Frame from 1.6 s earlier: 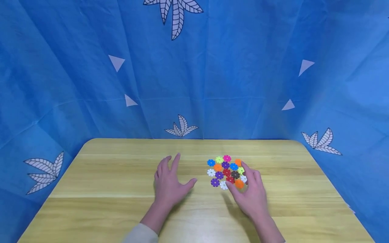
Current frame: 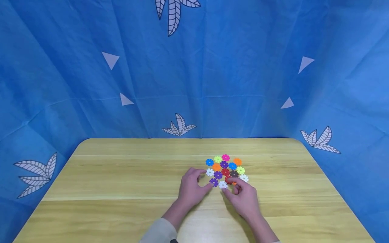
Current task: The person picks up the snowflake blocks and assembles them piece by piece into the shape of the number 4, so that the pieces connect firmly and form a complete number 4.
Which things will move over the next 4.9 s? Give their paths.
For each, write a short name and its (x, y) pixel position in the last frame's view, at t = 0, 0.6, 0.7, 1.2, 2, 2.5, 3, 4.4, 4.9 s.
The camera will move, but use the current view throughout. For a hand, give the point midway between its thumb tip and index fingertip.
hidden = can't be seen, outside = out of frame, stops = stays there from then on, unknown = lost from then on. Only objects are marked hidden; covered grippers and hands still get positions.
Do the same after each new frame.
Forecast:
purple snowflake block: (214, 182) (214, 182) (214, 182) (213, 182) (213, 183) (213, 184) (212, 185) (210, 185) (205, 182)

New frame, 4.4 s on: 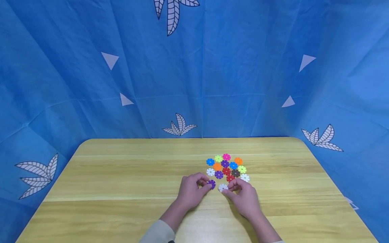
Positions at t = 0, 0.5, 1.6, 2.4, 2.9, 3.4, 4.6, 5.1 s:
purple snowflake block: (211, 184) (206, 182) (206, 184) (204, 184) (203, 185) (202, 186) (201, 184) (199, 185)
white snowflake block: (223, 188) (223, 187) (216, 184) (213, 184) (211, 185) (210, 186) (208, 184) (207, 184)
left hand: (212, 181) (207, 179) (204, 181) (203, 180) (204, 182) stops
right hand: (226, 189) (226, 188) (219, 186) (216, 186) (213, 186) (213, 187) (211, 185) (209, 184)

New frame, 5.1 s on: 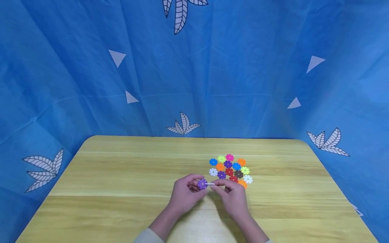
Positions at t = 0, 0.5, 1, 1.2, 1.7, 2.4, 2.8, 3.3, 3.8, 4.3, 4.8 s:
right hand: (212, 184) (216, 184) (227, 184) (231, 184) (240, 184) (242, 187) (242, 187) (243, 188) stops

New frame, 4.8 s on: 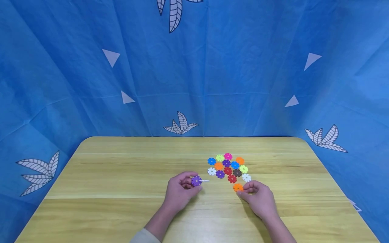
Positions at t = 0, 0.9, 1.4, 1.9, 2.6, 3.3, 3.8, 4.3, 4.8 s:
orange snowflake block: (238, 188) (231, 184) (225, 185) (219, 185) (214, 186) (213, 187) (212, 188) (209, 185) (210, 184)
right hand: (241, 190) (233, 188) (227, 187) (222, 185) (217, 185) (217, 187) (215, 188) (212, 186) (214, 183)

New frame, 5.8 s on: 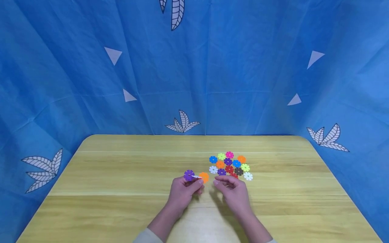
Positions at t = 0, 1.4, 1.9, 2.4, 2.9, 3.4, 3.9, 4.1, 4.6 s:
red snowflake block: (234, 176) (234, 176) (233, 177) (232, 177) (232, 178) (232, 178) (232, 178) (231, 178) (225, 178)
right hand: (216, 179) (234, 177) (235, 177) (235, 177) (235, 179) (235, 180) (234, 181) (234, 180) (228, 181)

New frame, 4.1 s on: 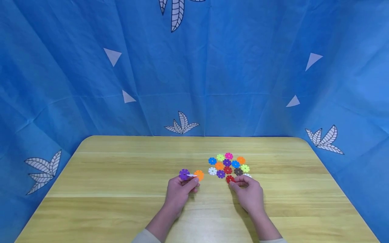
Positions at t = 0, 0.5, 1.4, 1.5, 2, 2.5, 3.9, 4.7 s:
red snowflake block: (230, 180) (224, 179) (213, 181) (213, 181) (211, 182) (210, 181) (210, 183) (208, 178)
left hand: (200, 178) (200, 178) (200, 179) (200, 180) (201, 180) (201, 180) (204, 185) (203, 180)
right hand: (232, 181) (227, 182) (216, 183) (216, 183) (213, 183) (214, 183) (211, 184) (212, 179)

